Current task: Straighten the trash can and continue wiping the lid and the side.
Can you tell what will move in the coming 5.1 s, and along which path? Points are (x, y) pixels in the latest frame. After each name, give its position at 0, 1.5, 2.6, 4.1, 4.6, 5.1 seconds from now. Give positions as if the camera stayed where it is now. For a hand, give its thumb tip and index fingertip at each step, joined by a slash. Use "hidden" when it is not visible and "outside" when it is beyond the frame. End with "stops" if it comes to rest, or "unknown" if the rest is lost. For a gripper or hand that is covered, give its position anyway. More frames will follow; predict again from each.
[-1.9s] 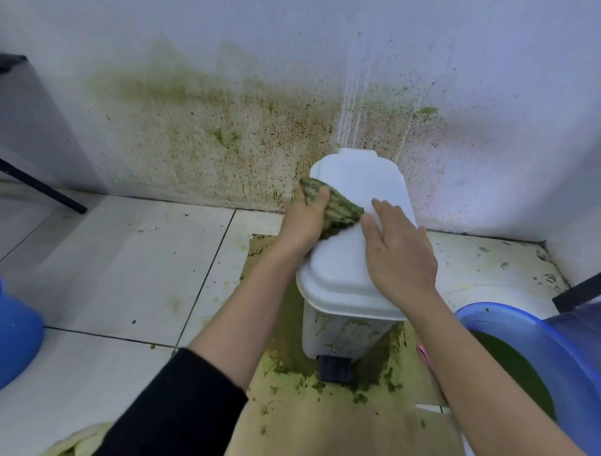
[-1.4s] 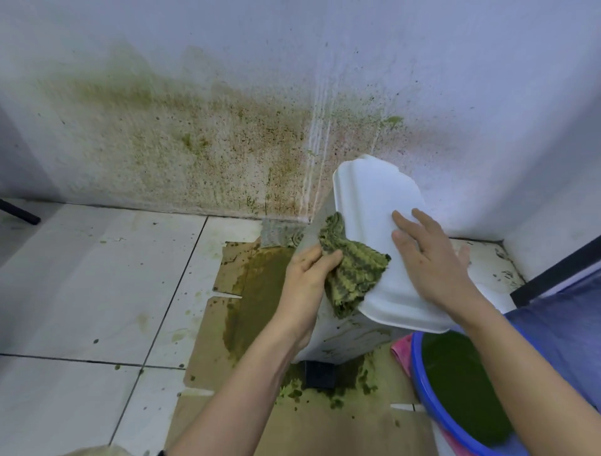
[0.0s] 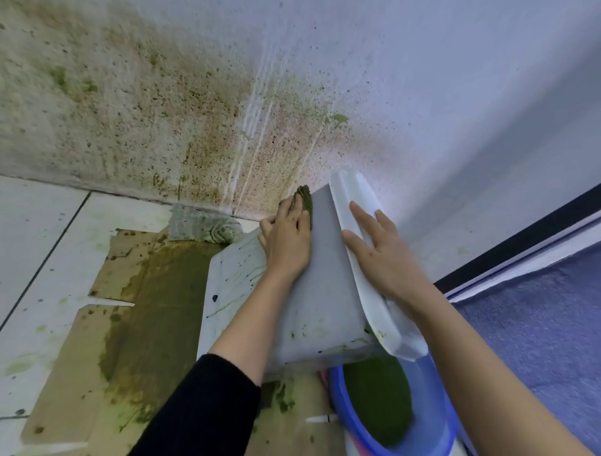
gray pedal trash can with white lid: (315, 287) (315, 292) (308, 293) (298, 290) (311, 295) (315, 295)
green striped cleaning cloth: (304, 202) (271, 334) (271, 278) (208, 318) (251, 344) (353, 240)
left hand: (304, 210)/(298, 194) (264, 365)/(265, 326) (269, 279)/(264, 256) (196, 322)/(203, 302) (253, 381)/(251, 338) (359, 249)/(368, 221)
right hand: (345, 227)/(351, 197) (367, 238)/(374, 213) (359, 236)/(366, 209) (336, 230)/(347, 200) (371, 248)/(380, 220) (390, 243)/(390, 221)

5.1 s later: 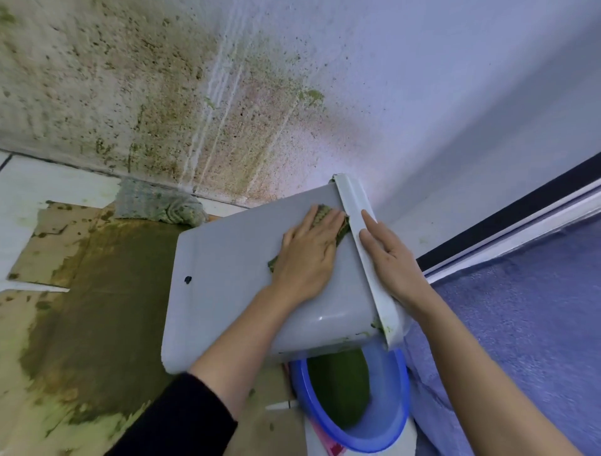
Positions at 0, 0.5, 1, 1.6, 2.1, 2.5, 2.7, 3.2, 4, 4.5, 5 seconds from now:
gray pedal trash can with white lid: (282, 282) (288, 278) (280, 286) (260, 263) (252, 265) (241, 271) (213, 278) (220, 286) (227, 282) (245, 299) (228, 266)
green striped cleaning cloth: (324, 226) (339, 308) (155, 335) (244, 166) (213, 173) (141, 312) (58, 244) (237, 264) (296, 280) (144, 317) (176, 143)
left hand: (330, 235)/(341, 207) (323, 338)/(361, 307) (140, 350)/(142, 323) (250, 138)/(254, 120) (210, 163)/(214, 148) (140, 271)/(159, 260) (36, 198)/(71, 188) (243, 310)/(257, 258) (286, 318)/(312, 275) (158, 302)/(142, 241) (169, 99)/(160, 50)
right hand: (363, 229)/(363, 207) (369, 235)/(369, 213) (347, 228)/(348, 204) (291, 208)/(291, 172) (254, 206)/(263, 167) (244, 204)/(252, 168) (242, 231)/(234, 192) (298, 223)/(298, 211) (345, 231)/(289, 225) (300, 312)/(271, 278) (272, 205)/(276, 182)

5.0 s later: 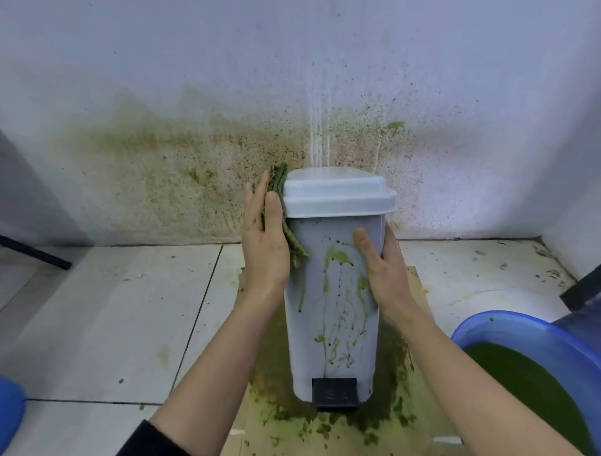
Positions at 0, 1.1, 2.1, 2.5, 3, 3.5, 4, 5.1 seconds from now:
gray pedal trash can with white lid: (334, 282) (329, 271) (326, 267) (329, 268) (323, 263) (321, 266) (322, 266) (319, 277)
green striped cleaning cloth: (284, 212) (290, 217) (298, 322) (308, 217) (313, 333) (308, 365) (302, 328) (274, 287)
left hand: (274, 191)/(266, 167) (293, 222)/(278, 198) (298, 340)/(308, 318) (306, 228)/(312, 204) (302, 347)/(321, 332) (291, 389)/(318, 369) (292, 343)/(311, 325) (255, 245)/(265, 245)
right hand: (355, 231)/(362, 212) (357, 216)/(364, 202) (352, 229)/(365, 210) (354, 232)/(367, 212) (342, 244)/(371, 215) (339, 246)/(367, 219) (349, 240)/(369, 216) (359, 252)/(364, 231)

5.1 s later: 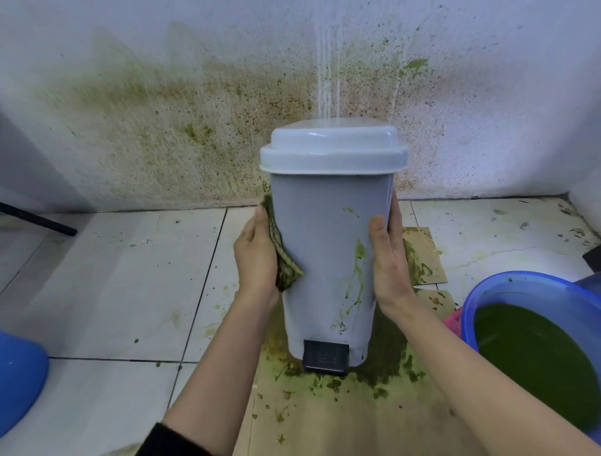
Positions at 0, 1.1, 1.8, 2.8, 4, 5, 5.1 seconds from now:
gray pedal trash can with white lid: (331, 240) (340, 261) (337, 272) (345, 275) stops
green striped cleaning cloth: (281, 252) (254, 319) (244, 313) (331, 253) (317, 256) (342, 228) (344, 215)
left hand: (259, 207)/(269, 207) (231, 281)/(237, 275) (255, 310)/(250, 287) (365, 217)/(348, 194) (305, 200)/(295, 191) (288, 253)/(282, 209) (285, 212)/(268, 178)
right hand: (377, 210)/(382, 187) (459, 262)/(446, 244) (379, 268)/(369, 233) (416, 243)/(385, 222) (317, 204)/(323, 199) (422, 243)/(412, 226) (414, 214)/(410, 200)

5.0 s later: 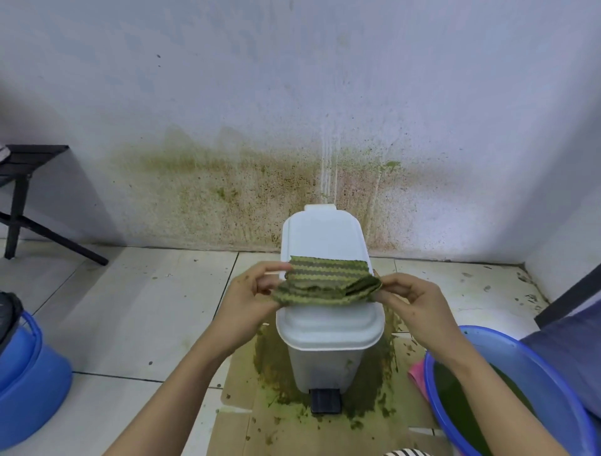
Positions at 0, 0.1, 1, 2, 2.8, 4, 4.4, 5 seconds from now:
gray pedal trash can with white lid: (328, 310) (328, 310) (324, 305) (326, 293) (317, 268) (321, 265) (322, 271) (323, 286)
green striped cleaning cloth: (327, 283) (329, 275) (347, 261) (369, 238) (338, 236) (330, 274) (334, 335) (356, 386)
left hand: (293, 296)/(292, 269) (293, 270)/(284, 248) (296, 283)/(289, 262) (310, 254)/(287, 233) (299, 204)/(296, 191) (303, 282)/(288, 259) (303, 281)/(287, 259) (315, 318)/(290, 290)
right hand: (375, 296)/(369, 285) (371, 278)/(370, 269) (343, 273)/(338, 254) (373, 236)/(371, 227) (335, 248)/(340, 229) (338, 282)/(337, 269) (344, 340)/(332, 330) (354, 395)/(354, 377)

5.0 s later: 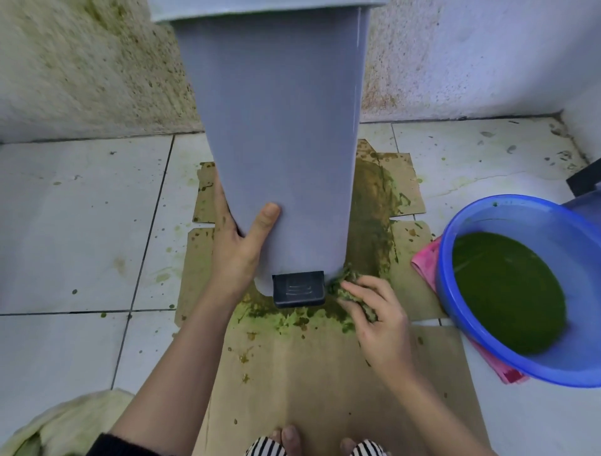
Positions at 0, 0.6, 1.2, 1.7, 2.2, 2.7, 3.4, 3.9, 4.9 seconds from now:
gray pedal trash can with white lid: (286, 141) (294, 133) (298, 133) (296, 130) (296, 131) (292, 121) (301, 104) (291, 117) (283, 114)
green striped cleaning cloth: (349, 290) (358, 267) (308, 248) (303, 253) (304, 256) (306, 217) (286, 199) (264, 176) (345, 228)
left hand: (277, 203)/(230, 161) (278, 163)/(241, 135) (272, 170)/(240, 140) (271, 170)/(235, 135) (269, 168)/(231, 132) (264, 173)/(233, 136) (217, 154)/(245, 138) (194, 140)/(247, 132) (261, 133)/(251, 117)
right hand: (346, 300)/(345, 279) (349, 269)/(352, 246) (291, 247)/(297, 239) (282, 235)/(307, 245) (283, 246)/(302, 245) (298, 201)/(311, 200) (290, 202)/(292, 158) (268, 192)/(264, 171) (352, 191)/(338, 177)

